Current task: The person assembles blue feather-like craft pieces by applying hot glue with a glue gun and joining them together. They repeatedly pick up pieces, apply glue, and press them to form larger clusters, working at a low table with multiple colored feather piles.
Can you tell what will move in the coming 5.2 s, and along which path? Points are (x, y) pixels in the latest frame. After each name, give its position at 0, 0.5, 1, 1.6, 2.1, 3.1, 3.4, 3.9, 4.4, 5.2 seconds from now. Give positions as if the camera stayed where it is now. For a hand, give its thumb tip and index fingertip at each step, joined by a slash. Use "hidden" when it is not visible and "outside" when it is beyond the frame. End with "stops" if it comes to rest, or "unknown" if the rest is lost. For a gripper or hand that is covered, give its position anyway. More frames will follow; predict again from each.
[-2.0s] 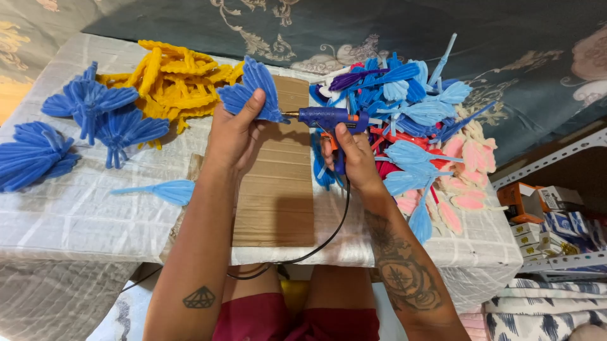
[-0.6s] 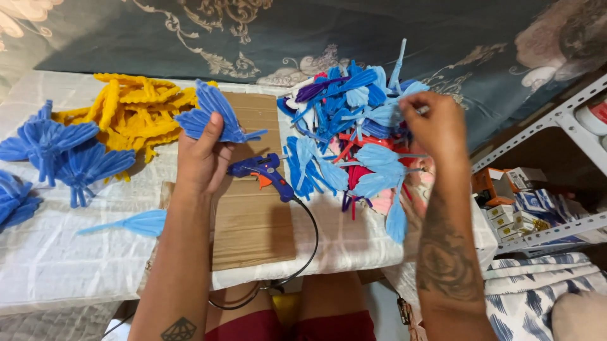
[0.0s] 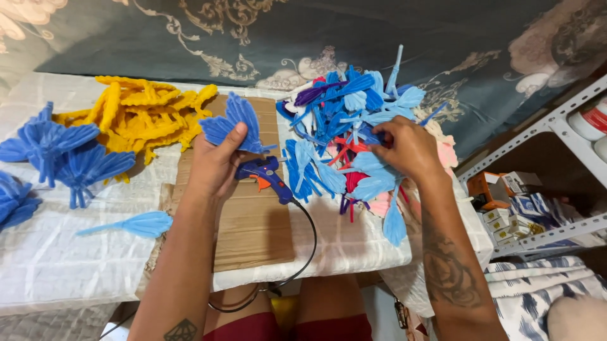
blue pipe-cleaner petal cluster: (233, 127) (239, 128) (261, 149) (264, 149) (252, 133) (266, 134) stops
blue pipe-cleaner petal: (377, 135) (406, 114) (341, 102) (304, 122) (306, 121) (295, 131) (293, 131) stops
left hand: (244, 128)/(241, 130) (251, 127)/(250, 128) (275, 153)/(271, 152) (286, 156)/(276, 159) (269, 133)/(264, 139) (279, 135)/(271, 142) (279, 135)/(271, 142) (283, 138)/(275, 143) (283, 141)/(273, 144) (286, 145)/(273, 145)
right hand: (373, 149)/(374, 135) (427, 110)/(424, 97) (353, 96)/(354, 93) (309, 114)/(308, 115) (308, 128)/(309, 118) (292, 140)/(291, 134) (290, 143)/(290, 135) (282, 150)/(287, 140) (286, 149)/(291, 143) (282, 151)/(289, 146)

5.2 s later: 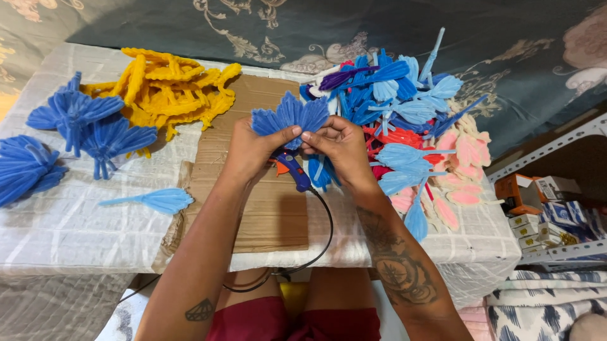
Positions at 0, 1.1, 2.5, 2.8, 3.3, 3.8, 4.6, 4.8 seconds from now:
blue pipe-cleaner petal cluster: (289, 118) (287, 116) (276, 116) (278, 136) (291, 132) (288, 120) (291, 86) (288, 88)
blue pipe-cleaner petal: (314, 115) (312, 112) (300, 108) (305, 135) (321, 130) (315, 118) (318, 86) (314, 87)
left hand: (310, 129)/(296, 129) (303, 122)/(290, 124) (294, 122)/(281, 117) (299, 145)/(284, 140) (316, 145)/(296, 145) (303, 130)/(284, 128) (297, 103)/(282, 101) (302, 97)/(284, 96)
right hand: (305, 136)/(312, 131) (293, 150)/(294, 133) (313, 141)/(313, 127) (325, 199)/(329, 196) (341, 198)/(334, 203) (332, 204)/(327, 211) (329, 199)/(326, 205) (327, 196)/(322, 202)

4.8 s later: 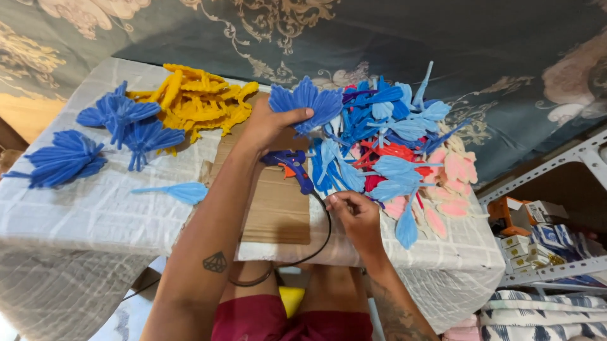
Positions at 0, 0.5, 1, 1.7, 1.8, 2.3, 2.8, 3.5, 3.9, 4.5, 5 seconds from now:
blue pipe-cleaner petal cluster: (305, 103) (295, 112) (307, 118) (321, 119) (321, 119) (320, 118) (319, 120) (318, 116) (328, 119) (327, 121) (330, 118)
blue pipe-cleaner petal: (327, 104) (317, 109) (329, 118) (343, 120) (343, 120) (340, 118) (340, 119) (340, 117) (349, 122) stops
left hand: (317, 111)/(302, 110) (312, 122)/(301, 120) (322, 128)/(312, 126) (323, 131)/(315, 127) (324, 132)/(316, 128) (323, 134)/(316, 131) (324, 137)/(315, 134) (322, 130)/(314, 129) (322, 133)/(317, 128) (327, 136)/(320, 126) (326, 132)/(320, 123)
right hand: (332, 197)/(328, 202) (334, 122)/(330, 129) (317, 138)/(322, 137) (327, 137)/(328, 135) (327, 137)/(328, 137) (327, 136)/(326, 137) (326, 137)/(326, 137) (329, 135)/(328, 135) stops

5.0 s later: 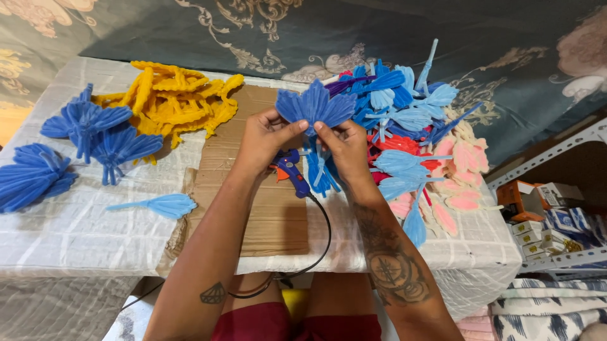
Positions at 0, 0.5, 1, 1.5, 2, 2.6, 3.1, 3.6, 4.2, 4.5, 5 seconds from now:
blue hot glue gun: (290, 168) (290, 168) (290, 168) (290, 168) (290, 168) (290, 168) (290, 168) (290, 168) (290, 168) (290, 168) (275, 163)
blue pipe-cleaner petal cluster: (316, 106) (309, 105) (312, 109) (313, 110) (315, 110) (309, 100) (297, 95) (311, 103) (313, 107) (303, 113) (240, 86)
blue pipe-cleaner petal: (340, 108) (334, 107) (336, 111) (339, 113) (340, 114) (334, 102) (322, 94) (336, 105) (337, 108) (328, 111) (262, 69)
left hand: (312, 123)/(304, 112) (307, 119)/(299, 114) (310, 122)/(302, 116) (311, 124)/(304, 117) (313, 126)/(305, 118) (308, 112)/(301, 107) (289, 103)/(287, 108) (306, 114)/(299, 110) (314, 123)/(304, 116) (322, 132)/(310, 125) (260, 90)/(246, 90)
right hand: (316, 124)/(319, 128) (316, 125)/(317, 130) (313, 126)/(318, 131) (312, 127)/(317, 132) (314, 129)/(319, 132) (327, 118)/(324, 125) (351, 108)/(348, 103) (318, 124)/(321, 122) (318, 124)/(321, 123) (314, 128)/(315, 129) (284, 179)/(301, 173)

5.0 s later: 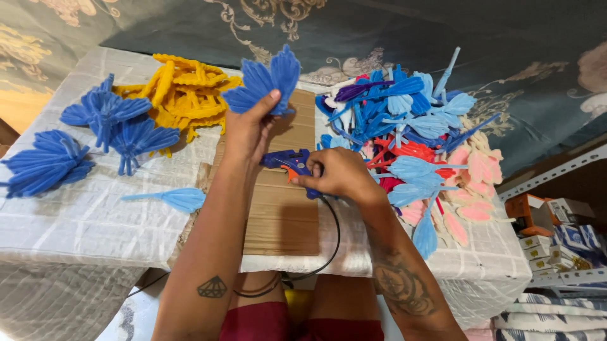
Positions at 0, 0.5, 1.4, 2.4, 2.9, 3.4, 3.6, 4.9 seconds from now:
blue hot glue gun: (292, 164) (365, 105) (342, 118) (316, 133) (274, 172) (306, 178) stops
blue pipe-cleaner petal cluster: (266, 85) (218, 73) (269, 90) (179, 69) (102, 105) (107, 101) stops
blue pipe-cleaner petal: (285, 69) (230, 50) (288, 73) (197, 43) hidden hidden hidden hidden
blue pipe-cleaner petal with short stem: hidden hidden hidden hidden hidden (438, 143) (438, 143) (517, 105)
left hand: (283, 90)/(267, 90) (233, 77)/(218, 65) (290, 90)/(271, 89) (192, 79)/(177, 75) (91, 67)/(60, 74) unknown
right hand: (298, 180)/(315, 175) (367, 118)/(351, 110) (347, 122)/(327, 134) (328, 129)/(312, 156) (285, 159)/(306, 170) (450, 145)/(449, 140) (461, 147)/(458, 145) (539, 104)/(551, 97)

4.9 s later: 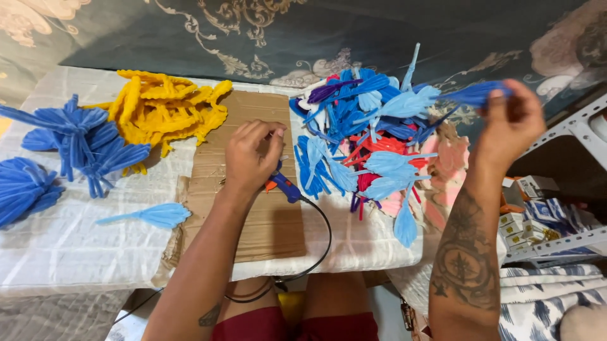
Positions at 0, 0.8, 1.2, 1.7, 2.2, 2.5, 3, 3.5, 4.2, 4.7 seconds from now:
blue hot glue gun: (282, 185) (282, 185) (282, 185) (282, 185) (282, 185) (282, 185) (256, 170) (321, 84) (299, 116) (283, 130)
blue pipe-cleaner petal with short stem: (474, 94) (315, 112) (314, 119) (311, 124) (317, 121) (321, 118) (229, 103) (175, 94) (226, 110) (228, 110)
left hand: (281, 132)/(285, 131) (296, 140)/(299, 132) (302, 148)/(302, 139) (302, 154)/(303, 145) (303, 156)/(304, 151) (303, 153)/(301, 135) (242, 106)/(237, 108) (183, 95)/(183, 102) (234, 111)/(233, 120) (237, 113)/(238, 120)
right hand: (493, 91)/(503, 83) (314, 114)/(313, 110) (312, 119)/(309, 116) (313, 121)/(308, 119) (321, 116)/(308, 112) (322, 115)/(315, 106) (277, 186)/(282, 180) (331, 109)/(335, 103) (302, 131)/(295, 131) (302, 129)/(292, 147)

